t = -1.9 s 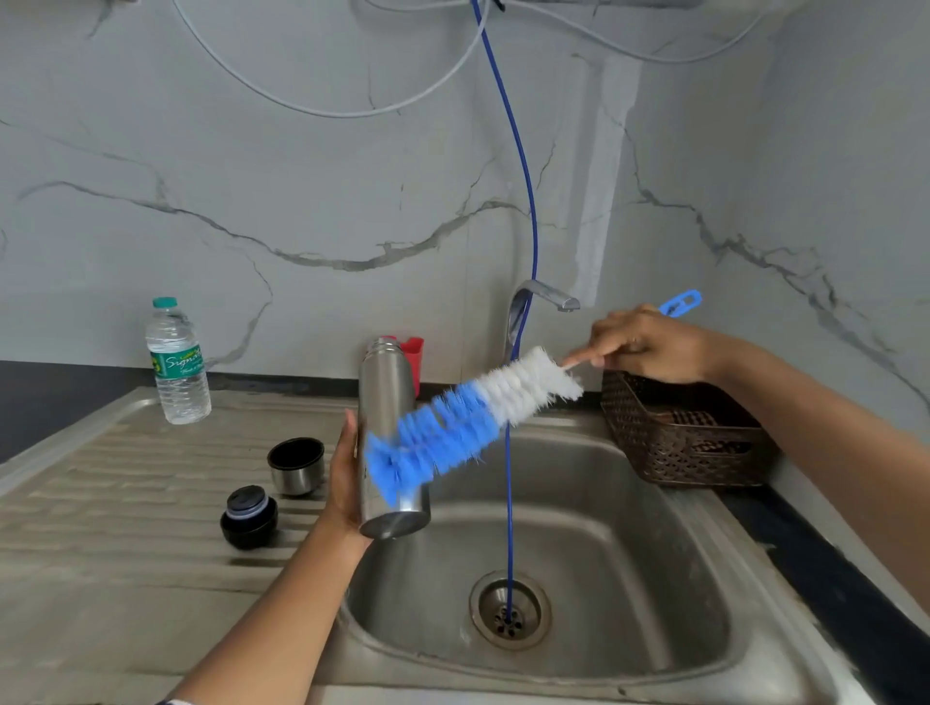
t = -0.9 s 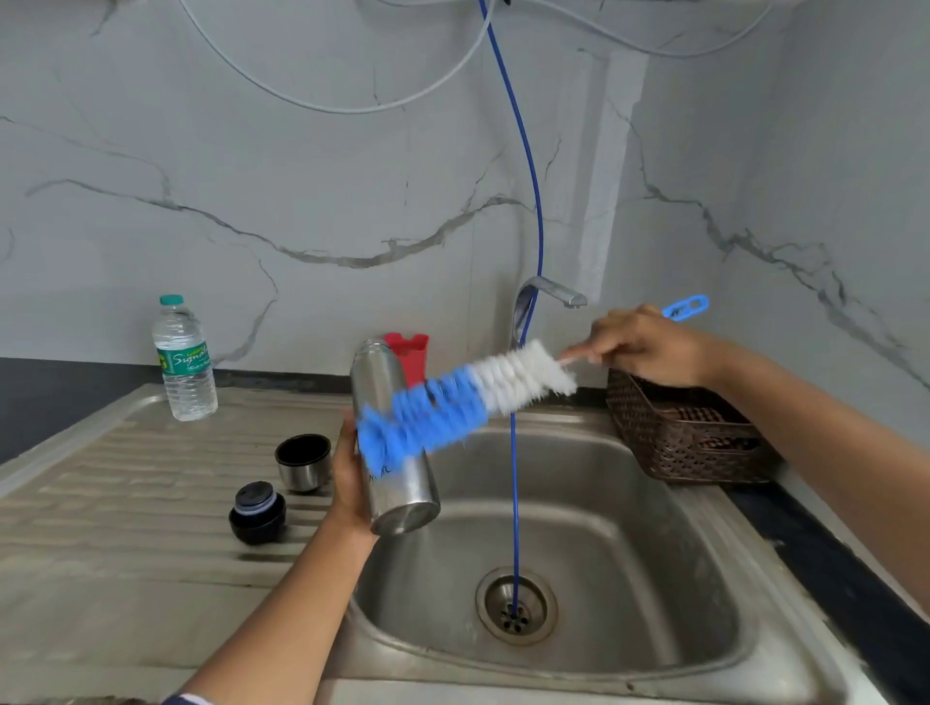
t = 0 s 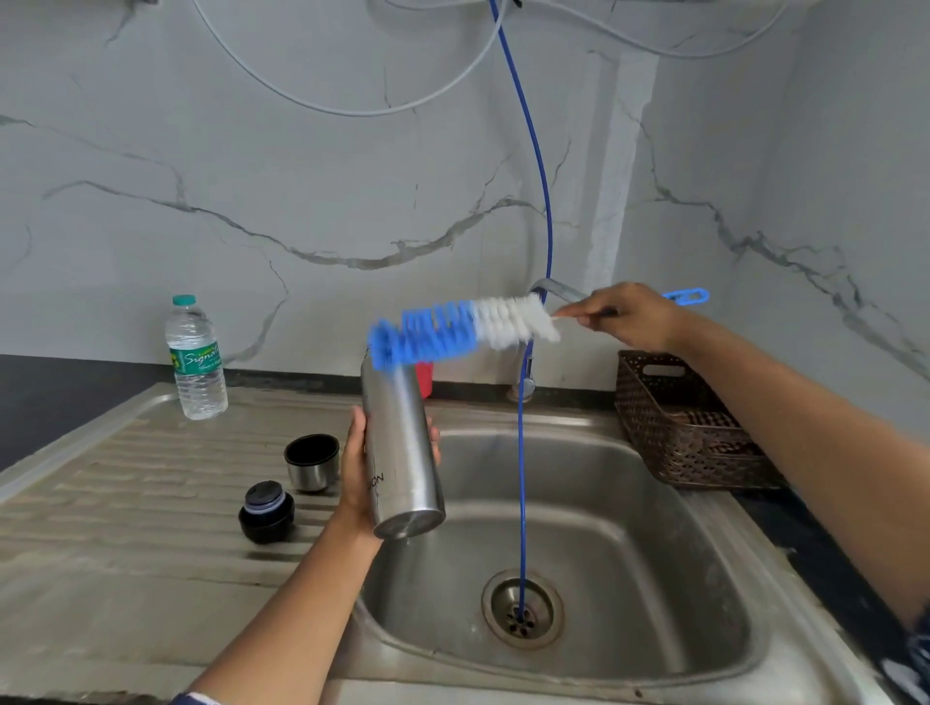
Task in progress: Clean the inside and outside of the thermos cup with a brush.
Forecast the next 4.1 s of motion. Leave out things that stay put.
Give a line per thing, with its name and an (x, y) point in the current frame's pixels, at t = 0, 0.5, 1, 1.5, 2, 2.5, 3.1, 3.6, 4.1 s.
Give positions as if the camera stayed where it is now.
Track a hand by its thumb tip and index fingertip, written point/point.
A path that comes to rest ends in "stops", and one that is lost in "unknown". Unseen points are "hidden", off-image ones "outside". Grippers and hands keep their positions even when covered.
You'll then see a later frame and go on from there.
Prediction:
stainless steel thermos flask: (398, 440) (408, 438) (392, 433) (407, 439) (356, 396) (369, 394) (362, 402) (371, 406) (373, 407)
blue and white bottle brush: (506, 321) (544, 402) (537, 418) (523, 387) (532, 408) (484, 445) (491, 432) (494, 441) (492, 442)
left hand: (372, 406)/(429, 410) (393, 419)/(438, 415) (373, 407)/(432, 413) (388, 403)/(439, 404) (360, 377)/(353, 370) (396, 385)/(341, 375) (386, 389)/(350, 377) (396, 394)/(353, 377) (399, 397)/(352, 379)
right hand: (581, 323)/(551, 311) (626, 378)/(589, 361) (625, 393)/(588, 386) (611, 373)/(573, 362) (577, 447)/(555, 427) (499, 493)/(473, 473) (505, 469)/(490, 464) (510, 479)/(487, 466) (515, 478)/(494, 464)

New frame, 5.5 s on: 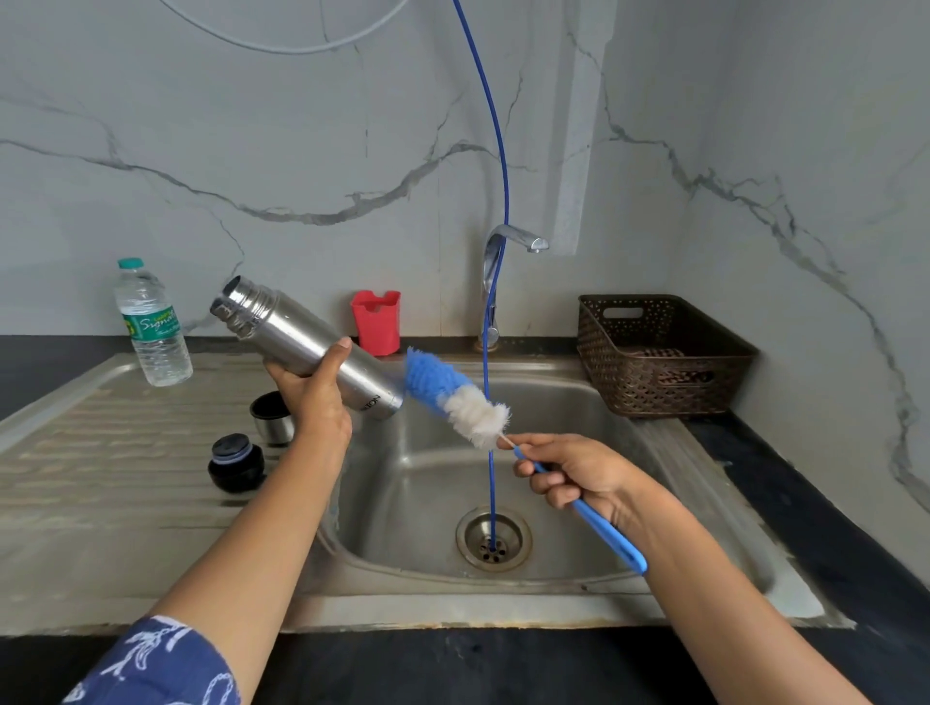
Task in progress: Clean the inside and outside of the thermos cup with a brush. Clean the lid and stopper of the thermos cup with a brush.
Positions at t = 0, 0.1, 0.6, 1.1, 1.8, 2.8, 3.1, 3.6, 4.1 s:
stainless steel thermos flask: (311, 349) (312, 344) (214, 278) (71, 309) (122, 323) (159, 349) (156, 348) stops
blue and white bottle brush: (482, 422) (483, 412) (445, 399) (447, 419) (455, 420) (454, 419) (455, 418) (453, 419) (462, 418)
left hand: (348, 346)/(289, 335) (351, 342)/(297, 328) (259, 303)/(207, 245) (113, 343)/(148, 288) (117, 347)/(170, 336) (111, 357)/(166, 357) (140, 354)/(195, 352) (167, 365)/(237, 326) (278, 451)/(326, 398)
right hand: (520, 457)/(497, 449) (521, 449)/(497, 438) (472, 434)/(453, 424) (479, 456)/(458, 445) (487, 461)/(465, 446) (488, 461)/(468, 446) stops

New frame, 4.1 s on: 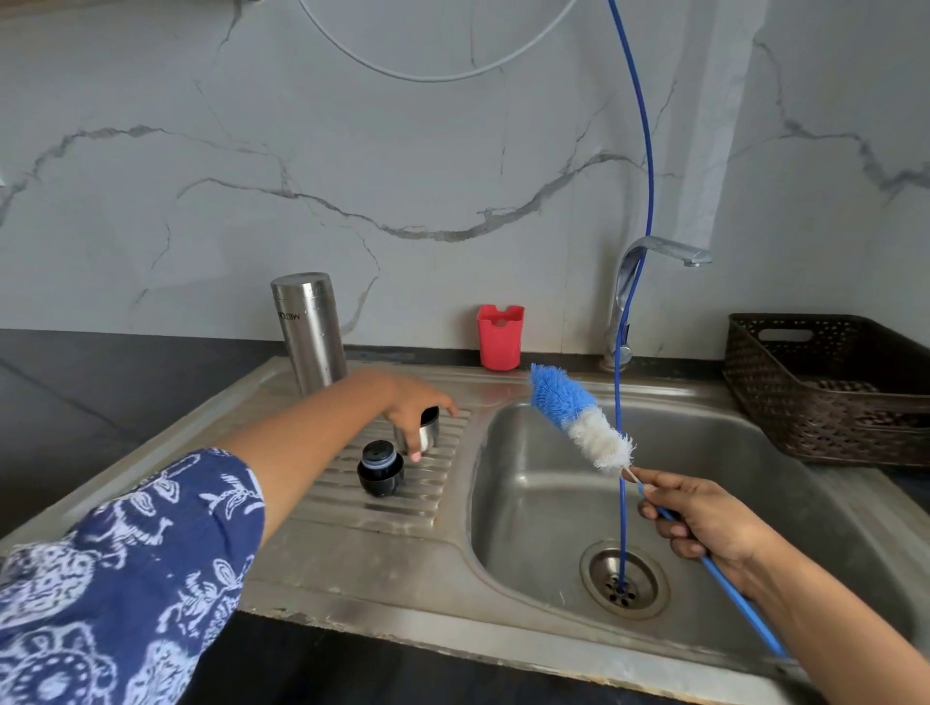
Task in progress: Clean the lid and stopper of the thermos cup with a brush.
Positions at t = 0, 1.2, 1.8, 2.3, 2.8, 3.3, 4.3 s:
blue and white bottle brush: (606, 445) (549, 276) (535, 268) (597, 253) (719, 345) (709, 403) (663, 406)
steel cup lid with black lining: (421, 429) (441, 358) (434, 355) (450, 355) (516, 378) (550, 398) (538, 388)
left hand: (416, 460)/(456, 411) (436, 338)/(436, 352) (429, 335)/(429, 351) (443, 336)/(450, 358) (506, 355)/(520, 376) (552, 382)/(563, 410) (541, 377)/(541, 384)
right hand: (645, 496)/(619, 475) (592, 251)/(589, 254) (575, 241)/(571, 248) (657, 232)/(635, 235) (847, 359)/(781, 348) (838, 438)/(760, 402) (760, 436)/(707, 414)

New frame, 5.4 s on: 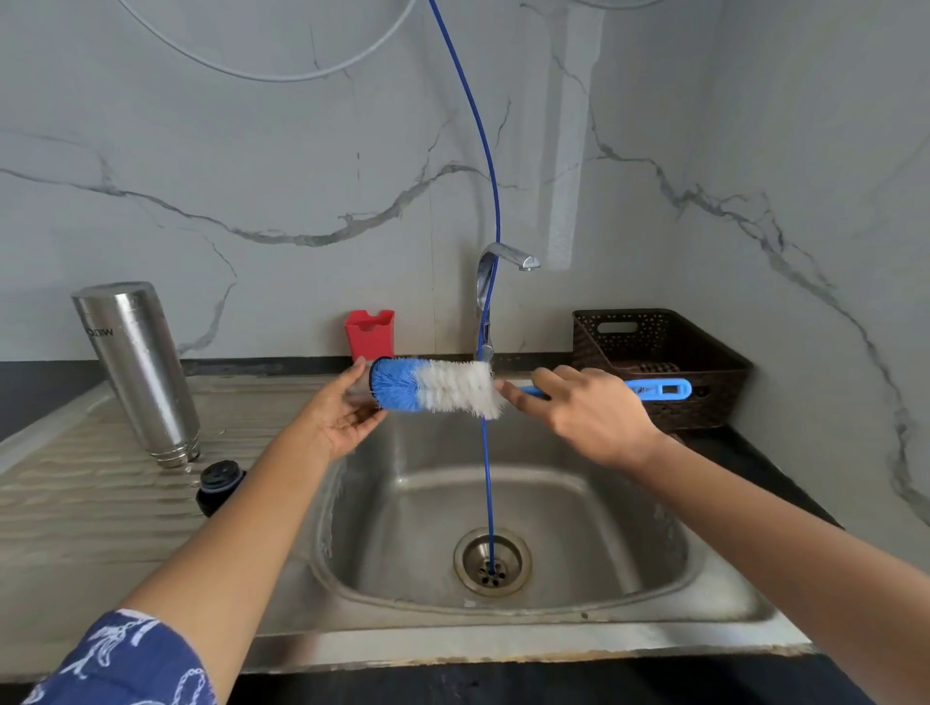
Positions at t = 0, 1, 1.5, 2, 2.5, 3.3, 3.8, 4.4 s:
blue and white bottle brush: (465, 388) (531, 382) (497, 408) (485, 416) (488, 431) (467, 432) stops
steel cup lid with black lining: (365, 384) (379, 405) (370, 401) (365, 405) (359, 400) (347, 397) (349, 398) (357, 401)
left hand: (372, 363)/(375, 382) (367, 399)/(373, 397) (355, 388)/(366, 387) (346, 388)/(361, 391) (349, 390)/(357, 391) (335, 388)/(349, 389) (336, 384)/(363, 387) (343, 385)/(365, 385)
right hand: (554, 398)/(508, 384) (587, 408)/(565, 393) (556, 443)/(532, 426) (542, 452)/(518, 434) (539, 468)/(515, 444) (517, 481)/(488, 452) stops

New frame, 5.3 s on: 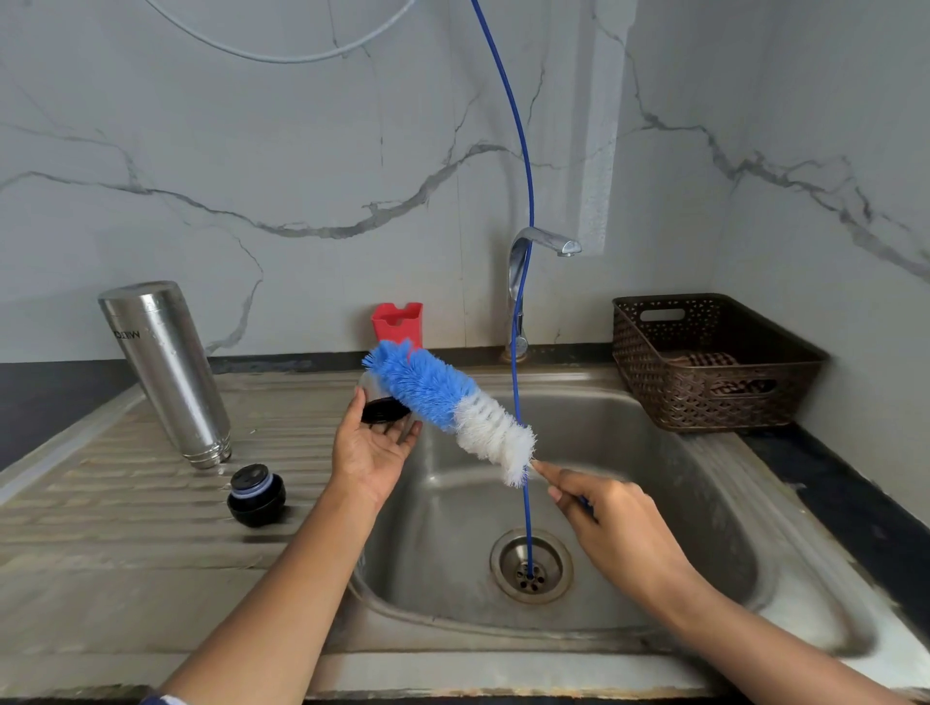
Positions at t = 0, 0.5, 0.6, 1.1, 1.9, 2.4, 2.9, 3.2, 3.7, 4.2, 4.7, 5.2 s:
blue and white bottle brush: (500, 436) (507, 435) (507, 434) (502, 436) (503, 435) (512, 440) (546, 385) (501, 430) (498, 412) (511, 364) (513, 372) (498, 398)
steel cup lid with black lining: (382, 398) (385, 393) (385, 392) (387, 397) (385, 398) (380, 392) (389, 401) (381, 408) (388, 403) (374, 389) (299, 360) (286, 406)
left hand: (367, 386)/(390, 386) (378, 385)/(400, 390) (376, 390)/(397, 392) (376, 386)/(401, 392) (374, 387)/(404, 396) (372, 387)/(392, 394) (359, 392)/(388, 388) (354, 394)/(382, 380) (358, 392)/(390, 388) (343, 372)/(375, 381) (295, 337)/(300, 362) (310, 409)/(286, 398)
right hand: (553, 489)/(527, 462) (557, 486)/(532, 458) (557, 486)/(532, 457) (555, 486)/(529, 457) (556, 487)/(530, 456) (562, 485)/(538, 458) (610, 437)/(581, 403) (578, 480)/(537, 451) (561, 454)/(524, 426) (561, 406)/(541, 380) (560, 422)/(543, 395) (545, 443)/(525, 423)

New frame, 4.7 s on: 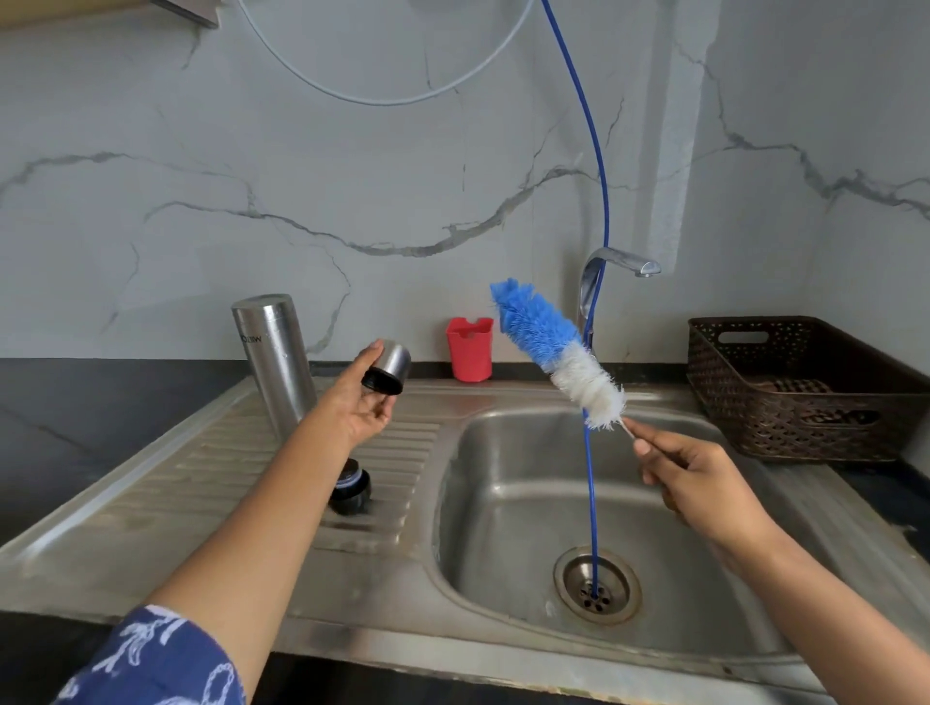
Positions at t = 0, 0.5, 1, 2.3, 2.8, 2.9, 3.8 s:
blue and white bottle brush: (591, 388) (575, 412) (572, 418) (500, 293) (488, 293) (492, 285) (656, 405)
steel cup lid with black lining: (385, 368) (370, 410) (374, 426) stops
black thermos stopper: (350, 487) (350, 487) (350, 487) (409, 423) (395, 414) (397, 414) (490, 446)
left hand: (388, 347)/(389, 370) (393, 413)/(372, 402) (397, 436)/(369, 417) (424, 413)/(413, 410) (389, 398)/(398, 408) (391, 398)/(398, 411) (477, 424)/(488, 430)
right hand: (638, 440)/(621, 412) (622, 459)/(602, 438) (617, 464)/(600, 445) (535, 276)/(533, 278) (523, 267)/(523, 274) (526, 260)/(529, 267) (732, 441)/(698, 418)

